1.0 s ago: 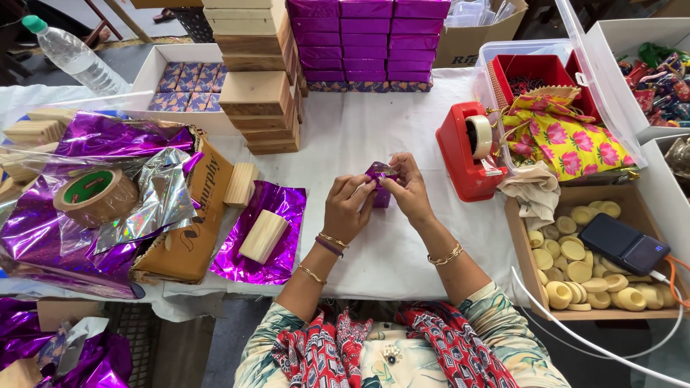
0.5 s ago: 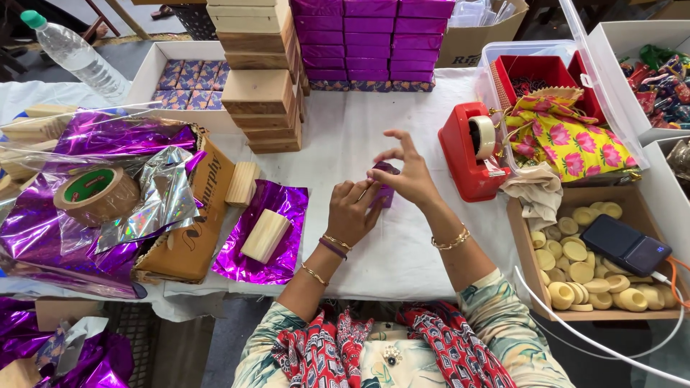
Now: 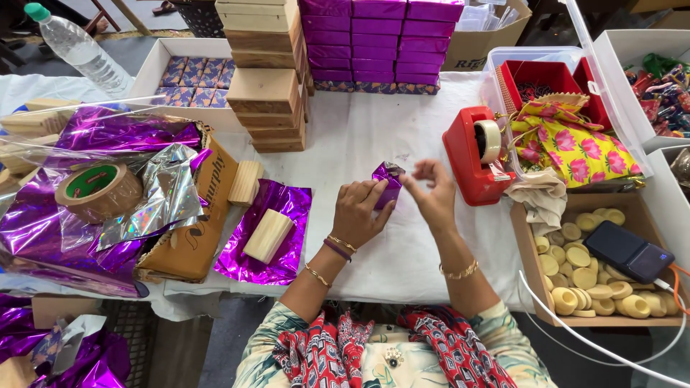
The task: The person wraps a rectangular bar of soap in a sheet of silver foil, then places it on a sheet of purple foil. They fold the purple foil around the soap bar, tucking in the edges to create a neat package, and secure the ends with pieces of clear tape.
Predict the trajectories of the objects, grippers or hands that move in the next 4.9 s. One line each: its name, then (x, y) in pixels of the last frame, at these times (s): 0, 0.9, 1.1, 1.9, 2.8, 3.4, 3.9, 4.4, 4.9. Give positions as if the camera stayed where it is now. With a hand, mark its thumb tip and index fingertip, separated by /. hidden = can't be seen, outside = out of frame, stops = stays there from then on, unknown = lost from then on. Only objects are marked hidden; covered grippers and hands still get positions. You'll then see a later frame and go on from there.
left hand: (392, 202)/(385, 179) (387, 202)/(390, 182) (380, 198)/(389, 180) (387, 172)/(394, 168) (384, 169)/(403, 149) (382, 176)/(388, 171) (385, 196)/(389, 178) (384, 196)/(384, 183) (383, 191)/(384, 182)
right hand: (401, 177)/(416, 167) (400, 186)/(395, 178) (391, 189)/(394, 180) (389, 182)/(394, 180) (388, 181)/(393, 178) (392, 190)/(391, 182) (395, 188)/(404, 164) (393, 191)/(392, 182) (391, 187)/(389, 184)

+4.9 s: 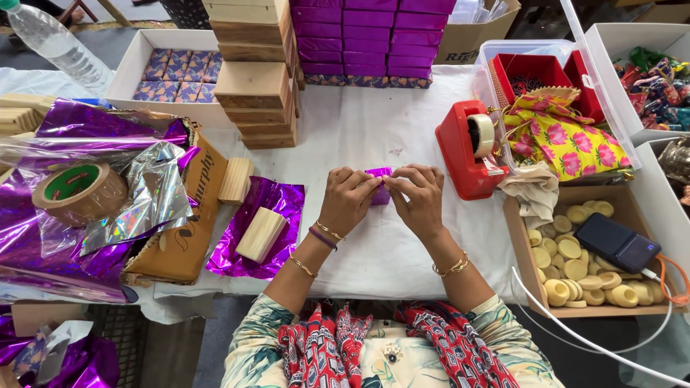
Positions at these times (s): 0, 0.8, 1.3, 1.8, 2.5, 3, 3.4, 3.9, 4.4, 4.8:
piece of clear tape: hidden (489, 158) (490, 155) (492, 160) (496, 167) (497, 169) (500, 170) (473, 205) (383, 172) (379, 172)
right hand: (386, 183)/(385, 179) (495, 163)/(499, 160) (499, 160)/(500, 160) (499, 167)/(523, 153) (499, 173)/(521, 165) (495, 176)/(517, 170) (495, 175)/(520, 170) (459, 201)/(490, 203) (386, 169)/(408, 153) (380, 172)/(395, 149)

